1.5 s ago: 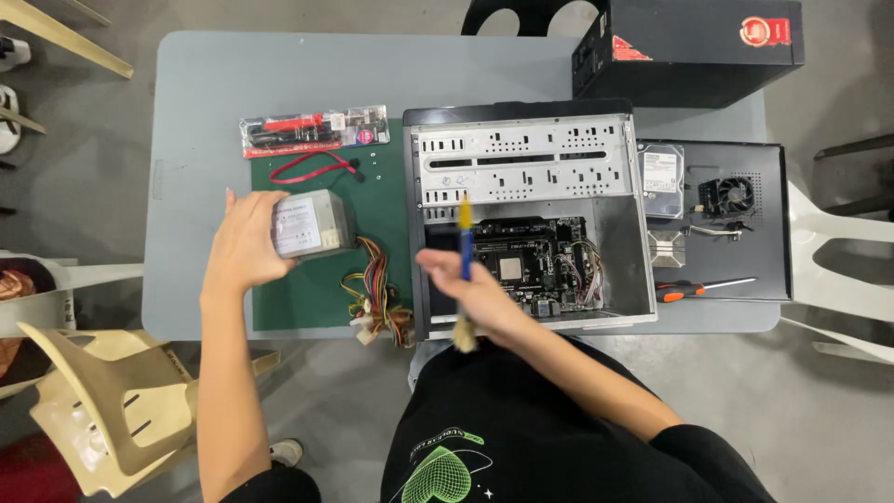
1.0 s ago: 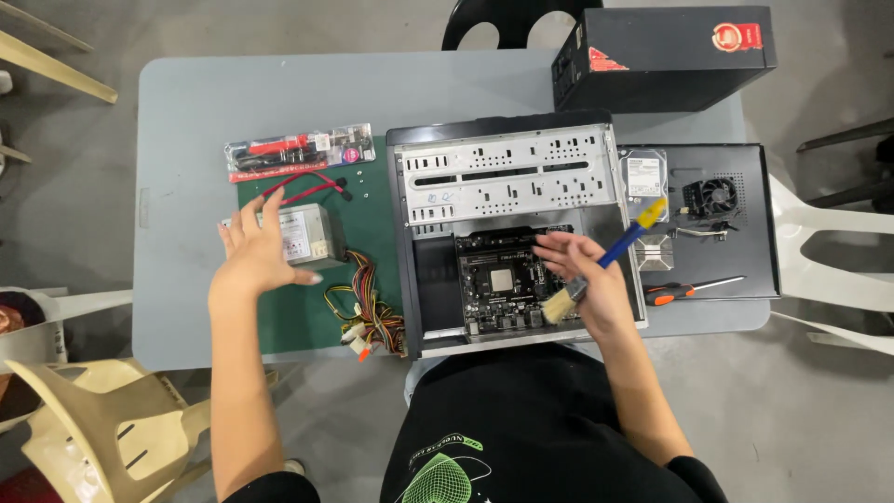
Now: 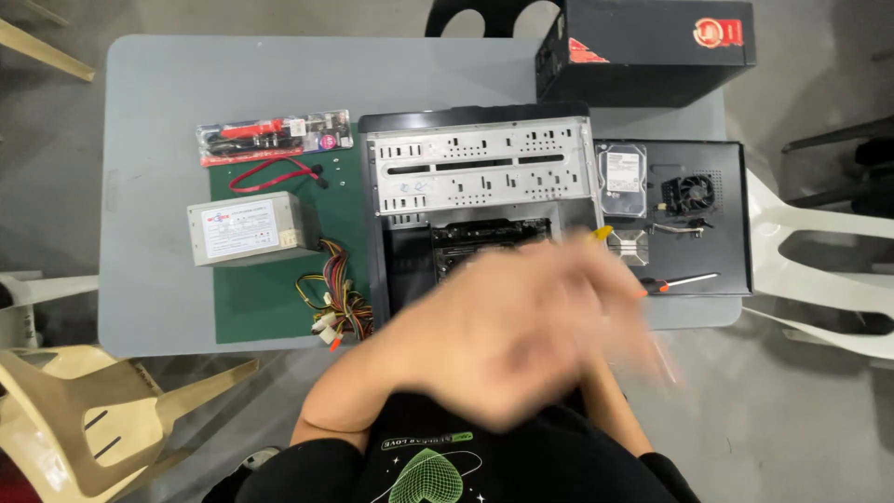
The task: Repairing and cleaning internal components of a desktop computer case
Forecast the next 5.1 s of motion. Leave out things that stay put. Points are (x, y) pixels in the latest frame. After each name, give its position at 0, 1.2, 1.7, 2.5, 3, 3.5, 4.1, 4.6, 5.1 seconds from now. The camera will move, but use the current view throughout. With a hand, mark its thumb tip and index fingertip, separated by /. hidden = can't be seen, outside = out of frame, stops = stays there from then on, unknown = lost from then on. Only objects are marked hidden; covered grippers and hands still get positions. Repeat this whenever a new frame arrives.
blue and yellow paintbrush: (601, 235) (535, 218) (537, 219) (505, 154) (520, 160) stops
left hand: (583, 344)/(645, 358) (424, 241)/(420, 238) (427, 243)/(416, 240) (427, 241)/(428, 239) (425, 246)/(426, 241) stops
right hand: (543, 247)/(524, 255) (522, 229)/(520, 235) (533, 234)/(544, 229) (503, 170)/(505, 145) (513, 231)/(519, 231) (512, 234)/(520, 239) (506, 238)/(515, 236) (511, 238)/(519, 240) (511, 239)/(526, 250)

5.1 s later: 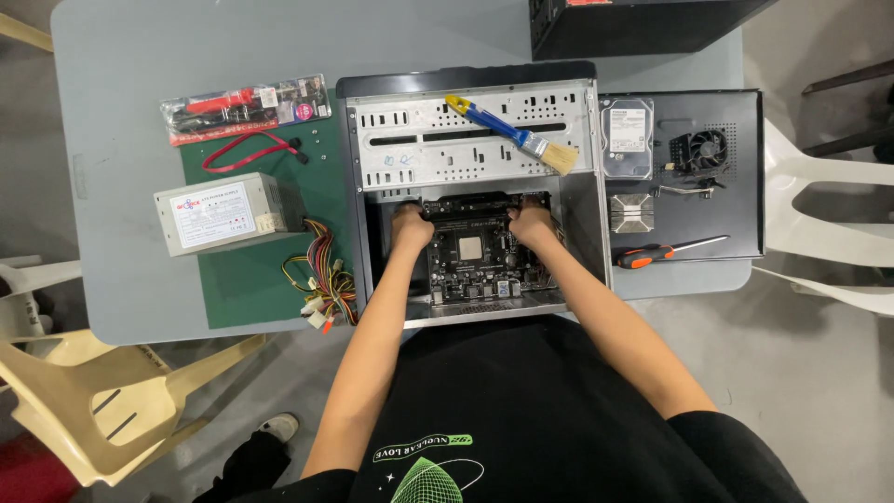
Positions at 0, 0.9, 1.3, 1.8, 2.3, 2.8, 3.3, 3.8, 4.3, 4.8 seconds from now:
blue and yellow paintbrush: (511, 133) (511, 133) (511, 133) (511, 133) (511, 133) (507, 139) (583, 164) (524, 237) (565, 228) (569, 216)
RAM stick: (468, 212) (468, 212) (468, 218) (467, 219) (475, 233) (469, 224) (480, 233) (474, 224) stops
left hand: (423, 224)/(422, 216) (422, 226)/(420, 218) (422, 224)/(420, 215) (420, 225)/(417, 216) (431, 252)/(445, 233) (429, 225)/(435, 217) (454, 248)/(458, 239) (449, 245)/(451, 240) stops
right hand: (508, 209)/(524, 220) (511, 227)/(519, 219) (501, 224)/(503, 216) (500, 216)/(505, 211) (524, 225)/(518, 224) (507, 163)/(529, 123) (539, 173)/(547, 166) (480, 236)/(491, 226) (528, 214)/(536, 214) (536, 205)/(546, 204)

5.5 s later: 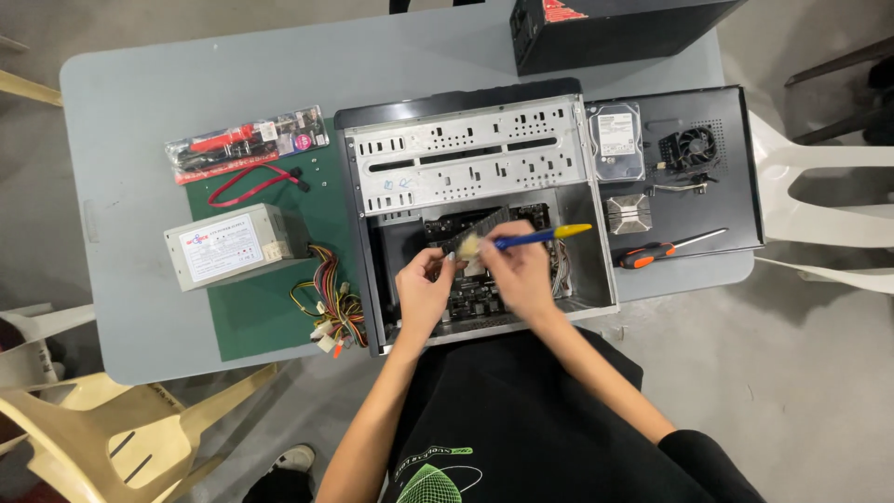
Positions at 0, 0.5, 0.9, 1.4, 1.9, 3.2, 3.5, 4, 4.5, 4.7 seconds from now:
blue and yellow paintbrush: (524, 239) (513, 266) (535, 252) (562, 246) (646, 389) (693, 290) (551, 261) (567, 257) (577, 243) (571, 236)
RAM stick: (478, 232) (474, 230) (476, 231) (472, 233) (485, 235) (489, 236) (491, 247) (490, 257) (486, 248) (488, 246)
left hand: (449, 257)/(455, 255) (448, 252)/(456, 252) (456, 257)/(462, 258) (443, 256)/(451, 255) (449, 252)/(452, 261) (450, 250)/(458, 251) (468, 256)/(472, 256) (468, 264)/(467, 262) stops
right hand: (481, 245)/(488, 241) (486, 249)/(488, 245) (509, 235)/(506, 232) (529, 233)/(530, 229) (614, 394)/(602, 370) (684, 255)/(628, 258) (502, 251)/(508, 238) (514, 266)/(511, 250) (527, 249)/(524, 234) (533, 232)/(528, 222)

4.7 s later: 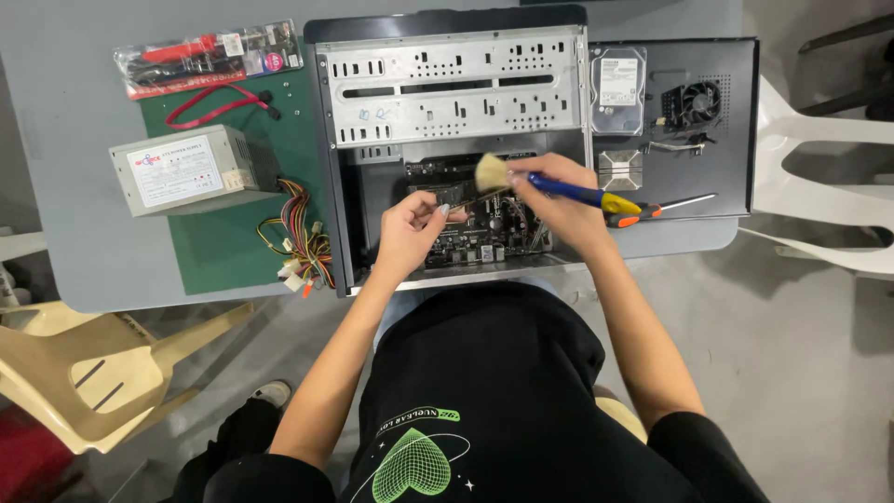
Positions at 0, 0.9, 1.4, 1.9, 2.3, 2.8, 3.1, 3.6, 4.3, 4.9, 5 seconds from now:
blue and yellow paintbrush: (556, 187) (539, 200) (539, 204) (537, 213) (561, 213) (622, 319) (575, 315) (573, 304) (623, 314) (672, 253) (572, 221)
RAM stick: (468, 191) (457, 175) (460, 181) (472, 185) (467, 184) (471, 181) (472, 184) (469, 184) stops
left hand: (447, 209)/(448, 206) (434, 199)/(438, 197) (434, 205)/(438, 201) (454, 208)/(453, 205) (436, 211)/(437, 204) (439, 204)/(438, 205) (437, 203)/(435, 205) (435, 202)/(436, 204) (430, 199)/(430, 210) (430, 198)/(436, 199) (432, 196)/(439, 199)
right hand: (515, 178)/(511, 167) (497, 185)/(499, 175) (500, 193)/(501, 178) (492, 193)/(495, 186) (525, 185)/(526, 178) (597, 321)/(570, 318) (556, 319)/(553, 303) (551, 297)/(553, 297) (618, 306)/(606, 319) (706, 256)/(647, 234) (594, 220)/(556, 202)

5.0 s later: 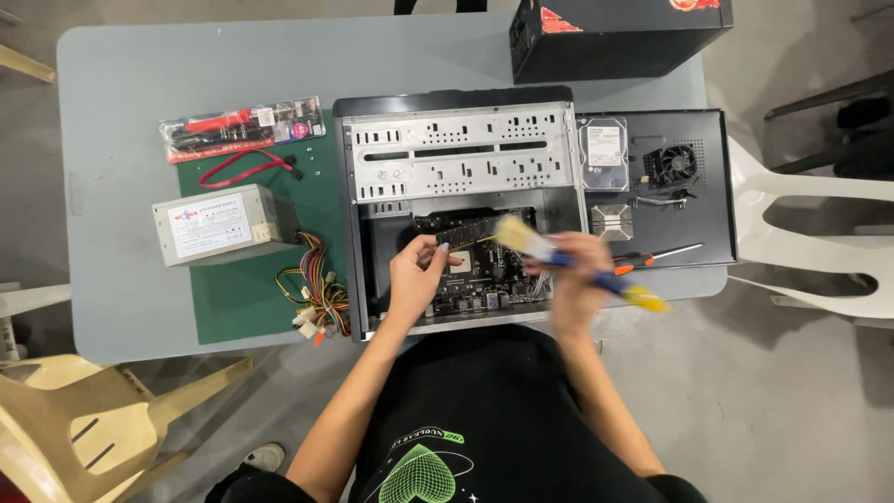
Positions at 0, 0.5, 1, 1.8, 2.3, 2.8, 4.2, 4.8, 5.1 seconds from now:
blue and yellow paintbrush: (576, 265) (545, 259) (535, 263) (545, 267) (562, 253) (564, 260) (530, 274) (519, 281) (546, 255)
RAM stick: (475, 232) (475, 228) (468, 223) (465, 232) (473, 243) (478, 251) (462, 233) stops
left hand: (445, 246)/(451, 249) (439, 245)/(444, 248) (441, 244)/(447, 255) (421, 249)/(441, 253) (437, 253)/(457, 257) (437, 256)/(459, 265) (422, 246)/(429, 247) (437, 251)/(441, 258) (436, 253)/(438, 261)
right hand: (596, 264)/(560, 250) (533, 232)/(535, 229) (519, 238)/(509, 233) (506, 244)/(510, 235) (530, 233)/(532, 231) (531, 244)/(533, 241) (500, 246)/(501, 243) (477, 250)/(481, 242) (512, 231)/(516, 228)

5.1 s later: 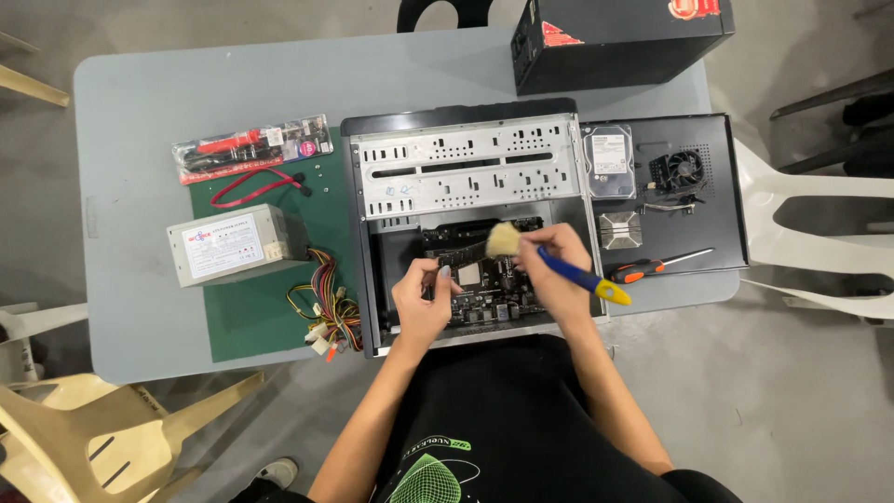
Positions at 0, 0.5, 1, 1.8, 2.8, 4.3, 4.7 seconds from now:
blue and yellow paintbrush: (557, 265) (566, 267) (575, 261) (531, 305) (520, 302) (530, 219) (516, 213)
RAM stick: (472, 251) (471, 246) (472, 245) (472, 267) (474, 277) (497, 191) (483, 188)
left hand: (446, 266)/(448, 274) (442, 265)/(448, 276) (445, 264)/(449, 275) (434, 272)/(452, 279) (232, 409)/(234, 401) unknown
right hand: (522, 242)/(526, 240) (537, 233)/(542, 235) (544, 230)/(547, 231) (503, 276)/(494, 251) (488, 273)/(488, 270) (505, 194)/(501, 208) (490, 190)/(485, 201)

